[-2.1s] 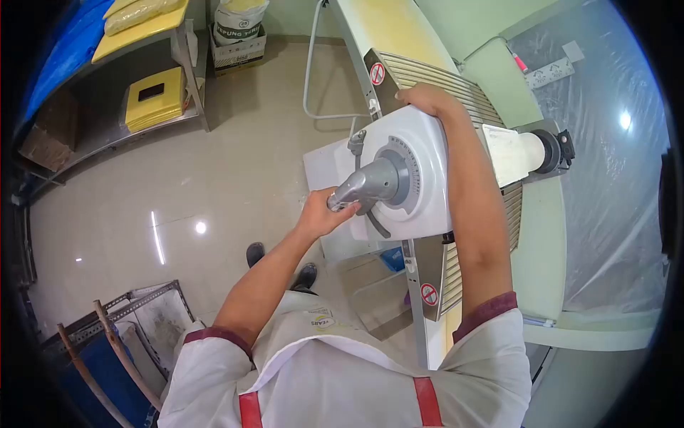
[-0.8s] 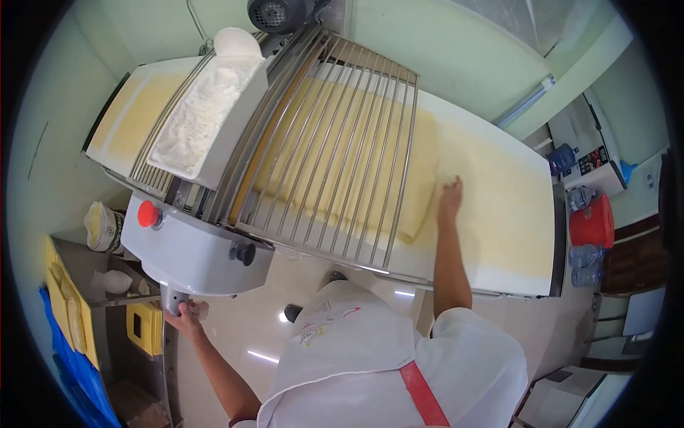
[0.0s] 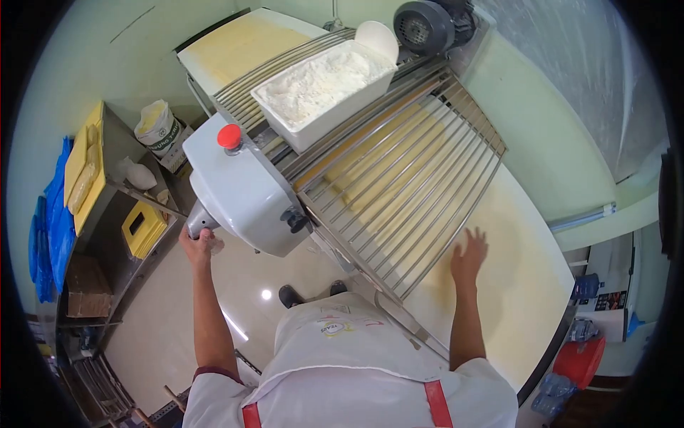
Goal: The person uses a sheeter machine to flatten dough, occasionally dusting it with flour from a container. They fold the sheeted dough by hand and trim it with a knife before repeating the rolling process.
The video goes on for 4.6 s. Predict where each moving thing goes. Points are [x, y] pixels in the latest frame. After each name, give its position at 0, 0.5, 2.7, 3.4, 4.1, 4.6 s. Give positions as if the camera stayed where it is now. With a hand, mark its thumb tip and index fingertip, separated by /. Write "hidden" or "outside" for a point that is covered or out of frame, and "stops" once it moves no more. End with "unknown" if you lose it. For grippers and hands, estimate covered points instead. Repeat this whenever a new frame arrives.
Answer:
left hand: [207, 230]/[203, 222] [214, 227]/[205, 222] [215, 108]/[214, 104] [203, 101]/[202, 106] stops
right hand: [456, 243]/[462, 226] [299, 190]/[291, 180] [557, 352]/[553, 349] [518, 319]/[515, 315] [543, 352]/[543, 346] [523, 303]/[534, 310]

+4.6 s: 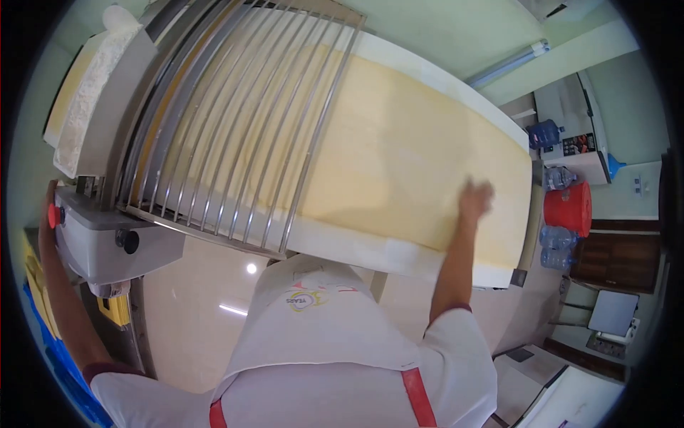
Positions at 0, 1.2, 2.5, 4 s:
yellow dough sheet: [390, 155] [390, 155] [390, 155] [110, 94]
gray sheeter adjustment lever: [107, 289] [105, 272] [95, 279] [95, 279]
left hand: [53, 180]/[58, 180] [121, 284]/[120, 278] [93, 258]/[92, 245] [87, 60]/[91, 61]
right hand: [468, 180]/[488, 183] [347, 195]/[376, 183] [65, 254]/[75, 216] [59, 112]/[60, 110]

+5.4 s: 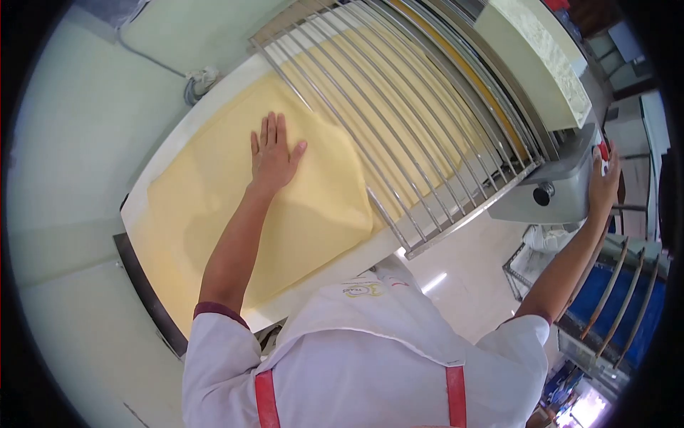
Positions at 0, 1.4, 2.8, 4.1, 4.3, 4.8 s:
yellow dough sheet: [289, 198] [214, 246] hidden [216, 240] [226, 229] [270, 192]
left hand: [301, 142]/[277, 115] [188, 145]/[185, 140] unknown
right hand: [601, 153]/[613, 141] [251, 292]/[256, 282] unknown

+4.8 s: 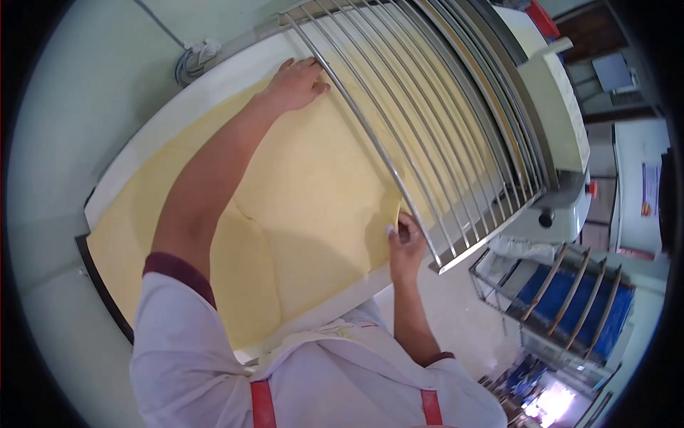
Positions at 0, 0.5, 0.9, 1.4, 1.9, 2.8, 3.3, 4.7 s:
yellow dough sheet: [283, 198] [245, 225] [211, 246] [215, 244] [213, 243] [214, 248] [204, 258] [192, 266]
left hand: [323, 89]/[323, 66] [292, 100]/[294, 88] [205, 133]/[208, 130] [217, 160]/[213, 155] [219, 152]/[207, 139] [273, 190]/[248, 158] [119, 214]/[108, 203] [149, 223]/[130, 197]
right hand: [391, 229]/[396, 215] [375, 245]/[377, 225] [346, 275]/[315, 259] [339, 250]/[319, 231] [289, 204]/[282, 161] [283, 179]/[274, 146] [279, 339]/[275, 317] [271, 302]/[274, 284]

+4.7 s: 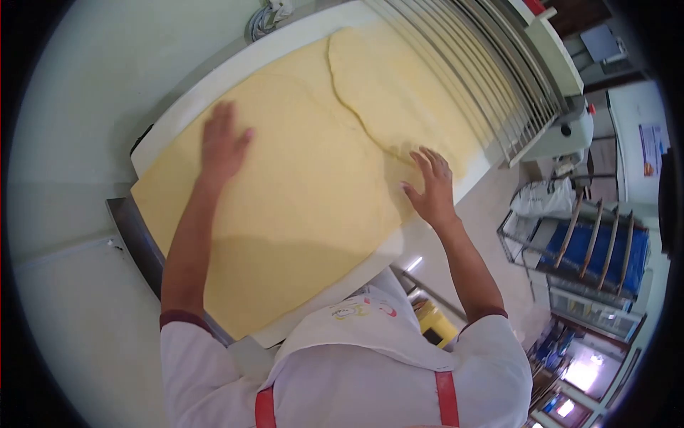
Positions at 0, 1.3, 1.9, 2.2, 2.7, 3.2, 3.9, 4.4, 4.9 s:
yellow dough sheet: [299, 177] [307, 170] [305, 168] [303, 161] [300, 180] [303, 165] [285, 179] stops
left hand: [249, 131]/[230, 103] [323, 71]/[314, 71] [374, 100]/[353, 74] [383, 107]/[351, 79] [381, 109]/[352, 82] [382, 112]/[355, 82] [374, 57]/[353, 39] [424, 162]/[400, 137] [347, 109]/[320, 91]
right hand: [404, 185]/[411, 160] [407, 118]/[401, 103] [386, 96]/[378, 66] [355, 53]/[352, 25] [382, 95]/[375, 68] [455, 186]/[447, 166] [496, 160]/[496, 152] [488, 125]/[487, 120] [510, 205]/[509, 203]

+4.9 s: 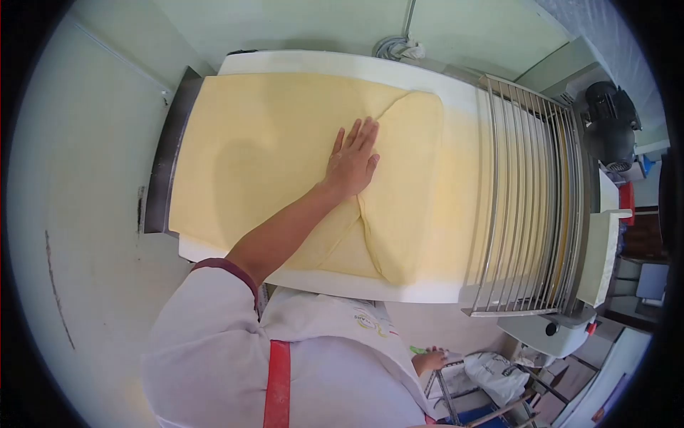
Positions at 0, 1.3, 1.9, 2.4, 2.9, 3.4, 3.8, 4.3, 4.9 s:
green-handled knife: [430, 352] [402, 186] [375, 194] [386, 193] [399, 171] [394, 175] [396, 187] [392, 188] [393, 203]
left hand: [376, 156]/[369, 127] [365, 192]/[353, 184] [343, 185]/[339, 188] [362, 174]/[356, 165] [368, 173]/[357, 165] [364, 167]/[356, 169] [362, 167]/[355, 170] [358, 181]/[347, 177] [345, 192]/[337, 184]
right hand: [450, 349]/[451, 347] [385, 188]/[393, 188] [370, 200]/[371, 190] [379, 194]/[371, 181] [408, 185]/[404, 169] [401, 184]/[392, 168] [400, 189]/[391, 182] [400, 194]/[392, 186] [405, 209]/[397, 203]

